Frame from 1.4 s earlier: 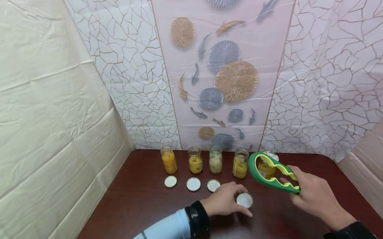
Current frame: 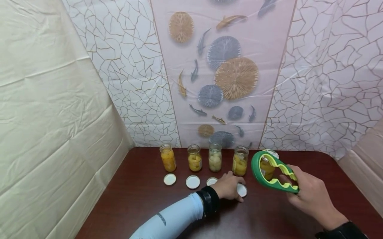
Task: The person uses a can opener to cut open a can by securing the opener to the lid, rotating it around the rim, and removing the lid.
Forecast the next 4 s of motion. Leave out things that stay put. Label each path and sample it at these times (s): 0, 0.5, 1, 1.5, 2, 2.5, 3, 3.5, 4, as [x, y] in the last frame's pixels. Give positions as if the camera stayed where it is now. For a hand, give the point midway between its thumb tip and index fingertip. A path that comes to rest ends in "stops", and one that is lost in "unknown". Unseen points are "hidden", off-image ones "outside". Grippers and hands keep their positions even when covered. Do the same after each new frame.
green and yellow jar opener: [274, 172] [273, 171] [286, 162] [285, 161] [287, 161] [281, 161] [270, 165] [267, 170] [263, 173]
white printed jar lid: [270, 155] [270, 155] [270, 155] [270, 155] [270, 155] [272, 157] [270, 168] [266, 171] [265, 176]
wide glass jar of yellow fruit: [267, 167] [267, 167] [267, 167] [267, 167] [267, 167] [268, 167] [264, 179] [258, 183] [257, 186]
left hand: [248, 192] [248, 191] [231, 185] [238, 190] [267, 166] [274, 167] [271, 175] [266, 178] [266, 181]
right hand: [288, 176] [285, 173] [300, 167] [302, 166] [304, 167] [298, 166] [289, 166] [285, 173] [280, 178]

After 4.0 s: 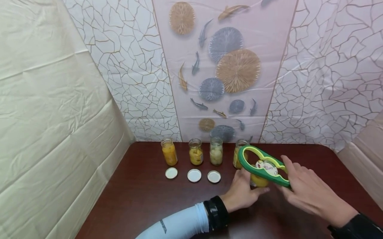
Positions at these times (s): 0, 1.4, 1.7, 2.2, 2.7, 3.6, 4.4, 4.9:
green and yellow jar opener: [264, 167] [256, 171] [256, 172] [255, 173] [257, 177] [290, 159] [295, 162] [295, 163]
white printed jar lid: [267, 169] [261, 174] [261, 174] [259, 176] [260, 179] [292, 160] [297, 165] [297, 165]
wide glass jar of yellow fruit: [260, 179] [255, 185] [255, 186] [253, 187] [254, 194] [242, 182] [271, 172] [268, 158]
left hand: [268, 174] [263, 181] [266, 183] [265, 185] [263, 192] [249, 181] [275, 174] [273, 160]
right hand: [281, 171] [273, 174] [273, 176] [270, 184] [271, 185] [303, 169] [306, 173] [306, 174]

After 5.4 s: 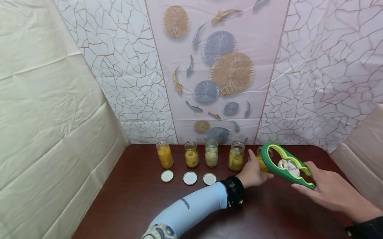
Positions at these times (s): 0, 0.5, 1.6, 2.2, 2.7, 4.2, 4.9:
green and yellow jar opener: [287, 166] [283, 169] [251, 186] [250, 185] [251, 184] [286, 156] [284, 157]
white printed jar lid: [289, 169] [284, 172] [254, 188] [253, 187] [254, 185] [261, 196] [268, 192]
left hand: [265, 160] [250, 188] [252, 183] [254, 183] [257, 180] [268, 196] [275, 192]
right hand: [298, 175] [294, 180] [262, 195] [258, 193] [263, 189] [298, 168] [296, 168]

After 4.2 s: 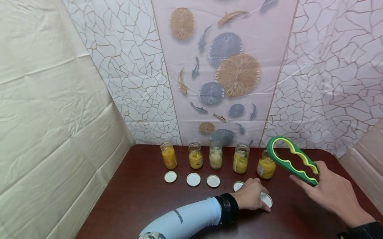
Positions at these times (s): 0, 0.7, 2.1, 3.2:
green and yellow jar opener: [292, 160] [290, 160] [305, 163] [296, 165]
white printed jar lid: [266, 200] [273, 196] [270, 194] [270, 194]
left hand: [273, 200] [281, 196] [236, 196] [233, 202]
right hand: [305, 173] [303, 172] [316, 177] [307, 178]

